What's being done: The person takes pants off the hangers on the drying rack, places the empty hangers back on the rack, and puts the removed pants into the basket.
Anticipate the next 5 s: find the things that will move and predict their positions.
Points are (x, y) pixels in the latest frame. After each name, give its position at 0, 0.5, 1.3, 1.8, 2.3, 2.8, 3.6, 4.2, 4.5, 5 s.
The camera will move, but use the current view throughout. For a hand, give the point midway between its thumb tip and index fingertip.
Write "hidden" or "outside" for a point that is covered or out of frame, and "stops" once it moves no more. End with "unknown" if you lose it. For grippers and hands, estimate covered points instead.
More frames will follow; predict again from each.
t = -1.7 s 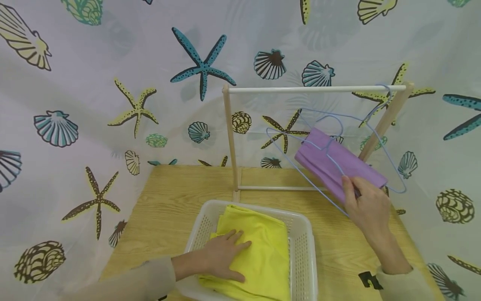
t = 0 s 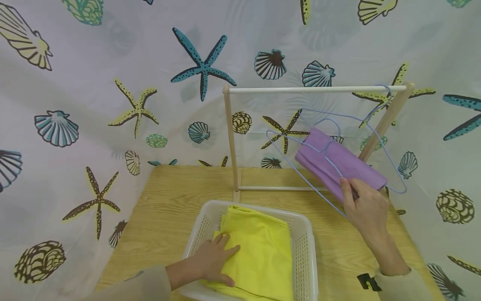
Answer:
blue wire hanger: (316, 164) (317, 164) (317, 165) (317, 164) (317, 164) (318, 164) (314, 163) (311, 159) (308, 156) (305, 149)
left hand: (239, 260) (239, 255) (233, 202) (233, 175) (232, 155) (232, 145) stops
right hand: (344, 189) (347, 190) (346, 190) (344, 189) (345, 190) (346, 190) (342, 188) (337, 183) (335, 179) (332, 168)

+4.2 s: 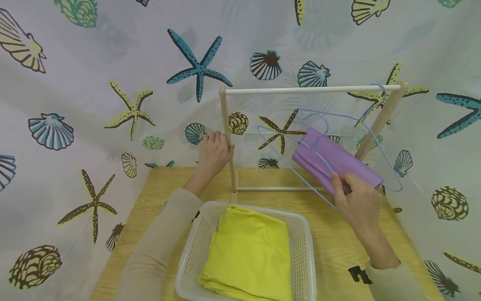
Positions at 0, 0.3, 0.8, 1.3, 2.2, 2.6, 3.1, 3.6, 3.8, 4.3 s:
blue wire hanger: (307, 159) (304, 155) (301, 149) (297, 141) (295, 128) (293, 129) (287, 132) (284, 135) stops
right hand: (333, 182) (331, 179) (328, 167) (324, 155) (321, 138) (316, 140) (309, 144) (303, 146) stops

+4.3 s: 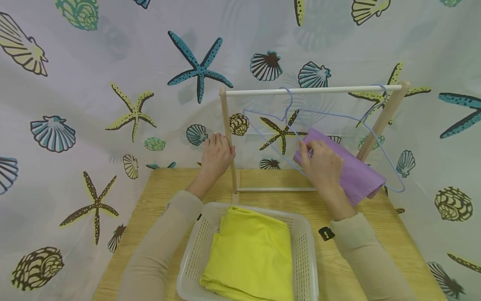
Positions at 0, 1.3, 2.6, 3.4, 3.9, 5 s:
purple folded pants: (347, 170) (347, 170) (347, 170) (347, 170) (337, 168) (343, 173)
right hand: (302, 149) (324, 139) (371, 136) (372, 143) (372, 146) (377, 143)

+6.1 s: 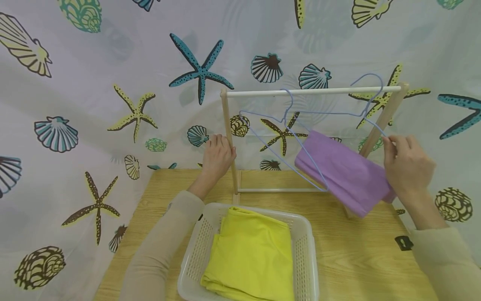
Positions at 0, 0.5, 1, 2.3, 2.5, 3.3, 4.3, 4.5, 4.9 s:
blue wire hanger: (358, 134) (364, 139) (365, 146) (380, 165) (381, 167) (382, 169) (377, 169) (376, 170) (375, 173)
purple folded pants: (343, 173) (347, 178) (350, 186) (360, 206) (361, 205) (358, 205) (353, 204) stops
left hand: (231, 147) (231, 147) (231, 147) (234, 159) (241, 164) (284, 182) (318, 192) (324, 194) (329, 196)
right hand: (384, 139) (389, 146) (394, 157) (408, 180) (407, 182) (405, 185) (393, 186) (392, 187) (391, 191)

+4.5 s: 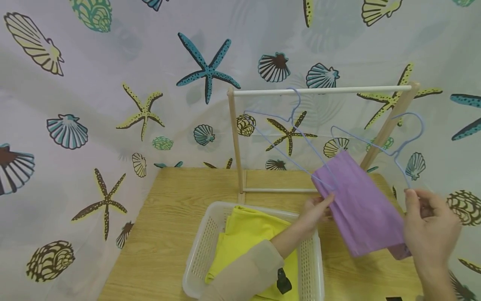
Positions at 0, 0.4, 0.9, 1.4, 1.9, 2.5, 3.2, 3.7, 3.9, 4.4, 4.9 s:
blue wire hanger: (385, 171) (384, 174) (382, 176) (383, 177) (386, 181) (383, 183) (383, 186) (385, 187) stops
purple folded pants: (359, 205) (359, 208) (356, 210) (355, 211) (356, 214) (353, 212) (352, 209) (352, 209) (352, 209) (351, 209) (348, 212)
left hand: (330, 195) (336, 197) (334, 195) (337, 198) (334, 197) (333, 194) (332, 192) (332, 191) (331, 192) (328, 197) (322, 200)
right hand: (401, 189) (400, 192) (398, 195) (399, 196) (400, 202) (395, 204) (393, 205) (398, 208) (400, 209) stops

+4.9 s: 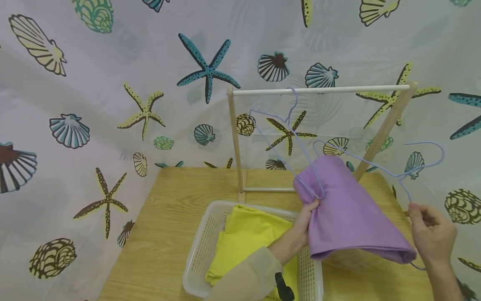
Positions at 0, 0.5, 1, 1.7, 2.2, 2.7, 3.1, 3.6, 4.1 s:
blue wire hanger: (386, 188) (386, 188) (386, 189) (386, 187) (385, 185) (391, 183) stops
purple folded pants: (347, 211) (343, 216) (338, 223) (327, 233) (321, 235) (304, 238) (286, 237) (276, 233) (273, 239)
left hand: (321, 199) (314, 201) (308, 209) (309, 215) (302, 219) (295, 218) (286, 217) (277, 213) (272, 220)
right hand: (402, 207) (404, 203) (405, 201) (405, 199) (402, 198) (407, 198) stops

